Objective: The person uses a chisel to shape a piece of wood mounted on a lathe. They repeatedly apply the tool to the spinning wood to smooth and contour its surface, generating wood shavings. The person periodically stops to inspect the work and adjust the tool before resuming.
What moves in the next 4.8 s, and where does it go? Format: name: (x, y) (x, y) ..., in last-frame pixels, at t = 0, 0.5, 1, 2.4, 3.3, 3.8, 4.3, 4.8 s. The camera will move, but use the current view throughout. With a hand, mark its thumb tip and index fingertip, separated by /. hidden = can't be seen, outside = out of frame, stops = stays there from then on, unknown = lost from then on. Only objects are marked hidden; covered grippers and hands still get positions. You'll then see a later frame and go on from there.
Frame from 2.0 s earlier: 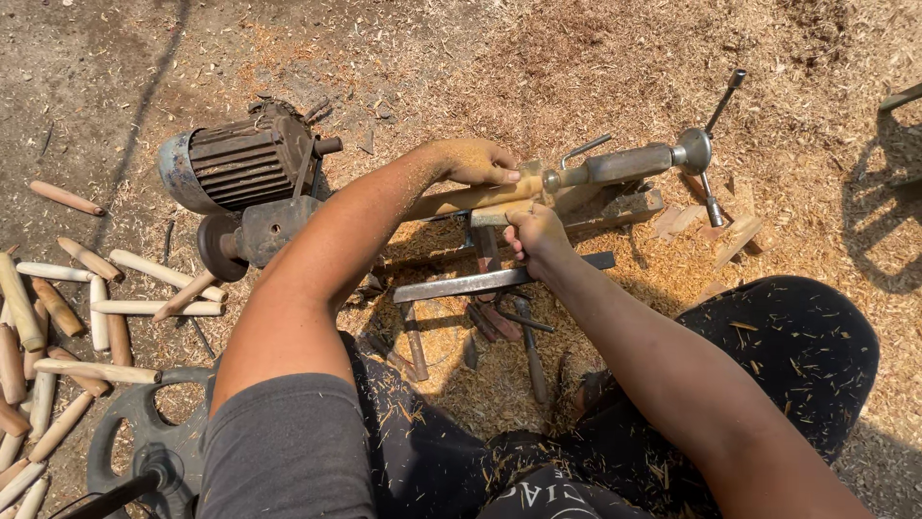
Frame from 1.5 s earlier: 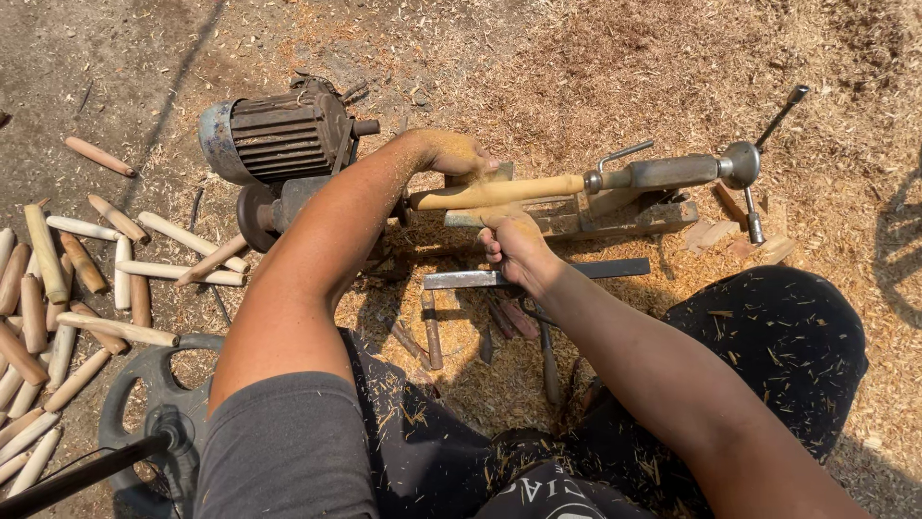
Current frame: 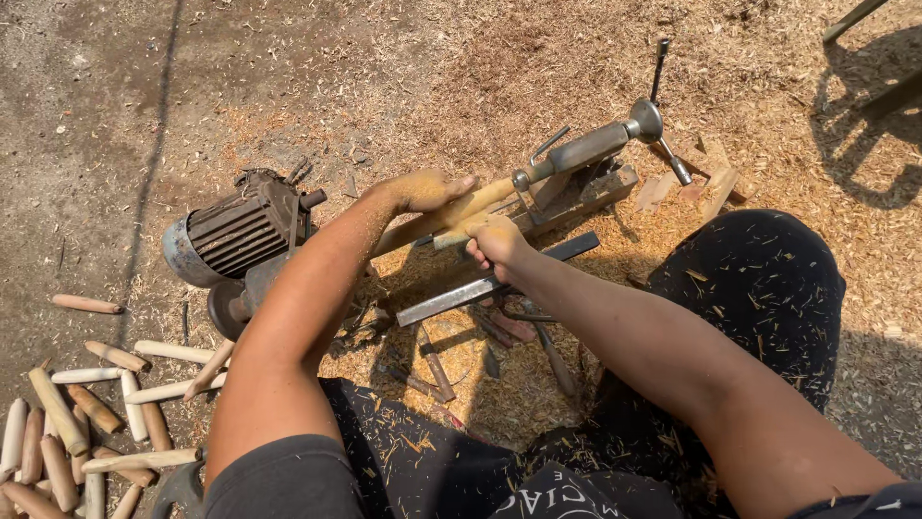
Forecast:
sandpaper sheet: (464, 228) (471, 227) (465, 232) (401, 259) (388, 249) (387, 249) (426, 232) (469, 221)
left hand: (473, 181)/(452, 208) (478, 168)/(469, 195) (472, 177)/(460, 206) (406, 221)/(396, 243) (392, 233)/(392, 234) (393, 236)/(381, 237) (428, 218)/(420, 220) (465, 198)/(462, 198)
right hand: (470, 228)/(468, 232) (482, 224)/(481, 231) (478, 227)/(475, 232) (422, 281)/(422, 278) (393, 290)/(390, 288) (397, 289)/(393, 285) (441, 267)/(427, 260) (471, 250)/(463, 245)

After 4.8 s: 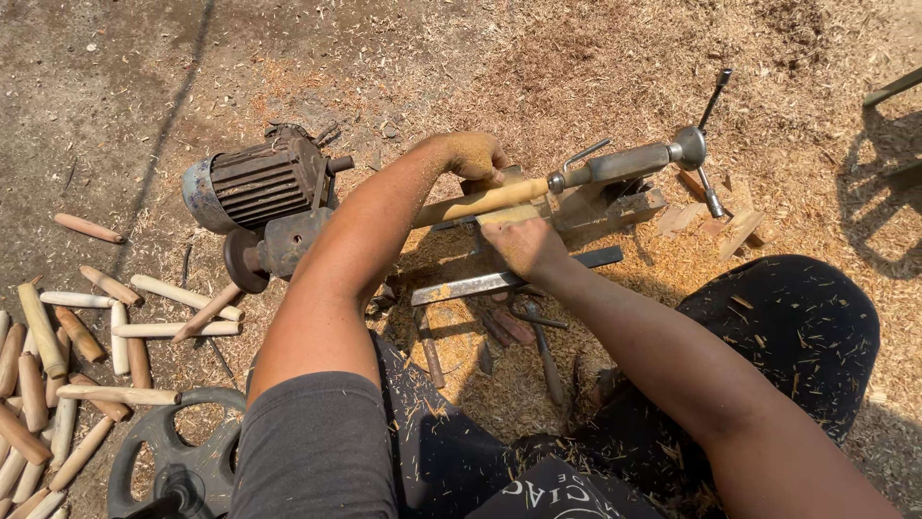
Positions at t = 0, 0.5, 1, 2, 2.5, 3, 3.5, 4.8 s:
wooden spindle workpiece: (475, 203) (475, 203) (475, 203) (475, 203) (475, 203) (475, 203) (477, 179) (490, 182)
sandpaper sheet: (503, 206) (509, 209) (504, 210) (423, 225) (450, 217) (520, 225) hidden (585, 337)
left hand: (502, 183)/(498, 183) (512, 185)/(506, 184) (505, 189)/(499, 185) (425, 206)/(417, 204) (449, 200)/(444, 199) (511, 142)/(498, 133) (444, 212)/(435, 190) (454, 174)/(460, 180)
right hand: (501, 235)/(493, 229) (509, 230)/(493, 222) (502, 237)/(489, 225) (425, 261)/(419, 256) (454, 250)/(440, 241) (534, 243)/(542, 239) (637, 202)/(643, 216) (679, 199)/(697, 215)

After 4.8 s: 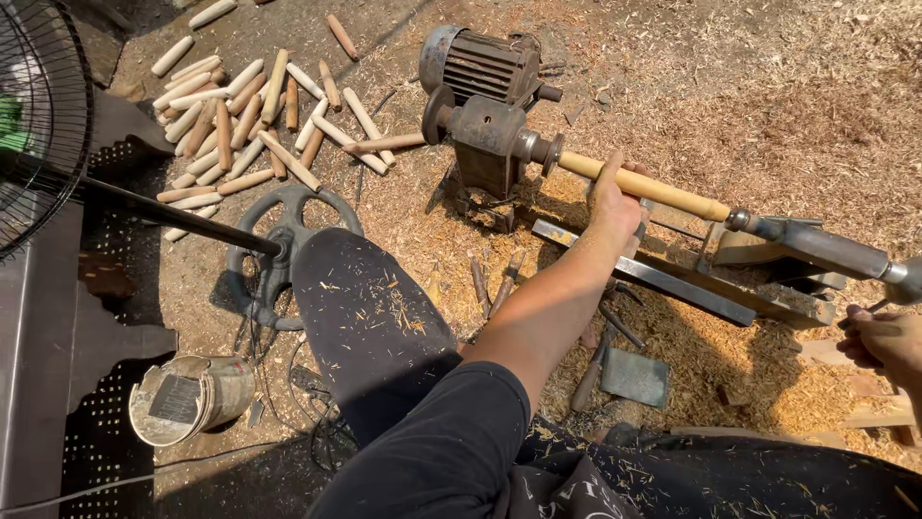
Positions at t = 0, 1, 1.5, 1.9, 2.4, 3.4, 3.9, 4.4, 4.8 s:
wooden spindle workpiece: (643, 186) (628, 193) (632, 186) (618, 176) (615, 190) (611, 189) (612, 192) (616, 190) (616, 183)
spoked tailstock handwheel: (908, 281) hidden hidden (900, 253) (894, 271) (886, 268) (891, 271) stops
left hand: (615, 156)/(616, 166) (600, 149)/(604, 165) (602, 148)/(604, 167) (581, 140)/(586, 157) (577, 145)/(583, 159) (582, 144)/(585, 160) (576, 165)/(588, 180) (615, 202)/(619, 174) (600, 199)/(610, 183)
right hand: (831, 321)/(839, 350) (847, 274)/(833, 289) (861, 271)/(843, 279) (916, 267)/(896, 264) outside (897, 273)/(869, 274) outside/(918, 257) outside/(917, 256) (886, 309)/(849, 312)

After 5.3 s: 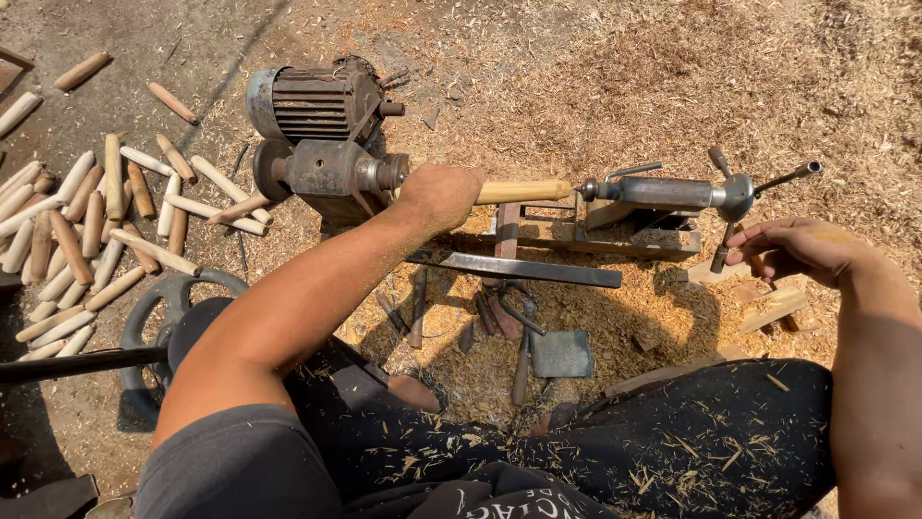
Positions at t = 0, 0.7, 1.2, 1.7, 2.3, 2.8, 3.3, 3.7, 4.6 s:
wooden spindle workpiece: (484, 192) (419, 257) (343, 273) (341, 261) (505, 216) (513, 195) stops
spoked tailstock handwheel: (736, 198) (744, 198) (744, 198) (744, 198) (744, 198) (767, 194) (765, 192) (756, 202) (767, 205)
left hand: (460, 182)/(459, 178) (405, 263)/(436, 257) (347, 252)/(383, 248) (344, 244)/(382, 244) (448, 225)/(454, 218) (506, 178)/(501, 187) (498, 175)/(493, 181) (482, 173)/(493, 179) (481, 174)/(485, 176)
right hand: (768, 232)/(739, 245) (405, 270)/(410, 262) (357, 296)/(367, 314) (375, 258)/(357, 292) (570, 196)/(566, 197) (747, 188)/(727, 206) (763, 186)/(743, 205) (761, 242)/(742, 260) (843, 165)/(785, 196)

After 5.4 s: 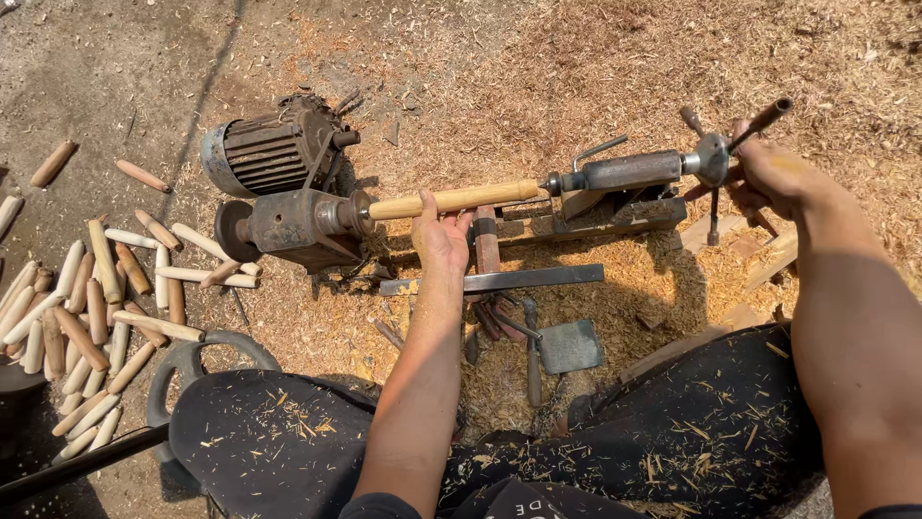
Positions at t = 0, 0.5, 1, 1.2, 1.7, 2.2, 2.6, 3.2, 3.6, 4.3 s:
spoked tailstock handwheel: (712, 159) (709, 149) (706, 176) (713, 162) (706, 162) (706, 156) (719, 151) (708, 137) (725, 158) (730, 136)
metal tool rest bar: (493, 281) (493, 281) (493, 281) (493, 281) (493, 281) (493, 281) (497, 272) (491, 263) (493, 271) (495, 262)
left hand: (422, 190)/(429, 189) (421, 189)/(428, 190) (423, 191)/(430, 190) (423, 190)/(431, 193) (421, 193)/(429, 192) (442, 187)/(461, 189) (540, 287)/(519, 266) (537, 274)/(515, 248) (538, 282)/(521, 250) (543, 273)/(523, 247)
right hand: (766, 104)/(731, 121) (764, 110)/(728, 142) (801, 105)/(748, 121) (746, 114)/(724, 113) (731, 131)/(718, 174) (717, 106)/(681, 114) (718, 111)/(687, 151) (778, 146)/(789, 129) (680, 51)/(681, 80) (761, 157)/(757, 171)

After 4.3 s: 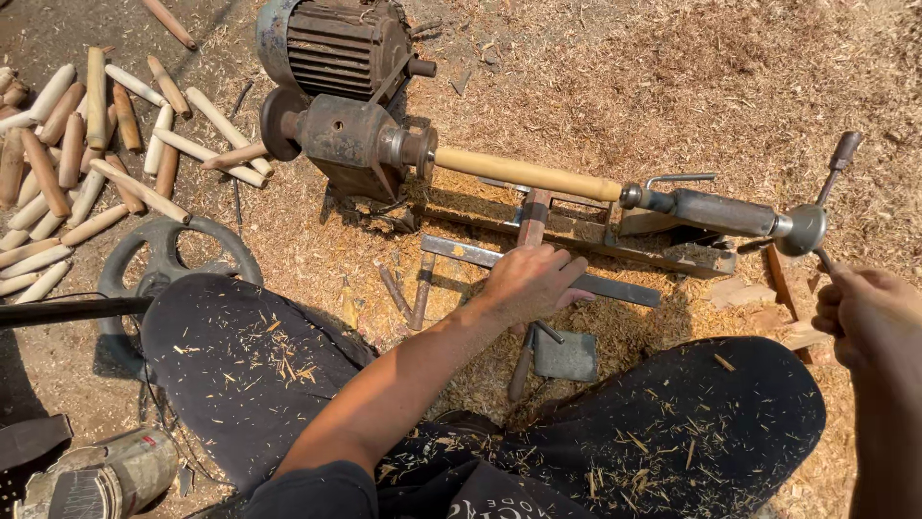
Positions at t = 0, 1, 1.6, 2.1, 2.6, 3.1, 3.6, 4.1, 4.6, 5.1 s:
spoked tailstock handwheel: (804, 229) (784, 266) stops
metal tool rest bar: (540, 271) (570, 294) (514, 281) (508, 246) (519, 234) (503, 244) (487, 244) stops
wide wood-handled chisel: (523, 360) (523, 360) (523, 360) (523, 360) (523, 360) (513, 371) (527, 351) (422, 306) (404, 291) (394, 278)
left hand: (587, 299)/(575, 266) (554, 315)/(548, 300) (516, 284)/(505, 282) (514, 254)/(502, 254) (516, 253)/(498, 257) (519, 257)/(495, 261) (487, 290)/(466, 304) (436, 240)/(458, 255) (419, 222)/(439, 249) (415, 215)/(431, 240)
right hand: (829, 262)/(815, 272) (756, 296)/(765, 304) (509, 303)/(522, 307) (506, 283)/(520, 289) (515, 288)/(530, 285) (522, 325)/(545, 329) (522, 313)/(516, 311) (449, 253)/(423, 270) (434, 233)/(418, 247) (424, 227)/(410, 234)

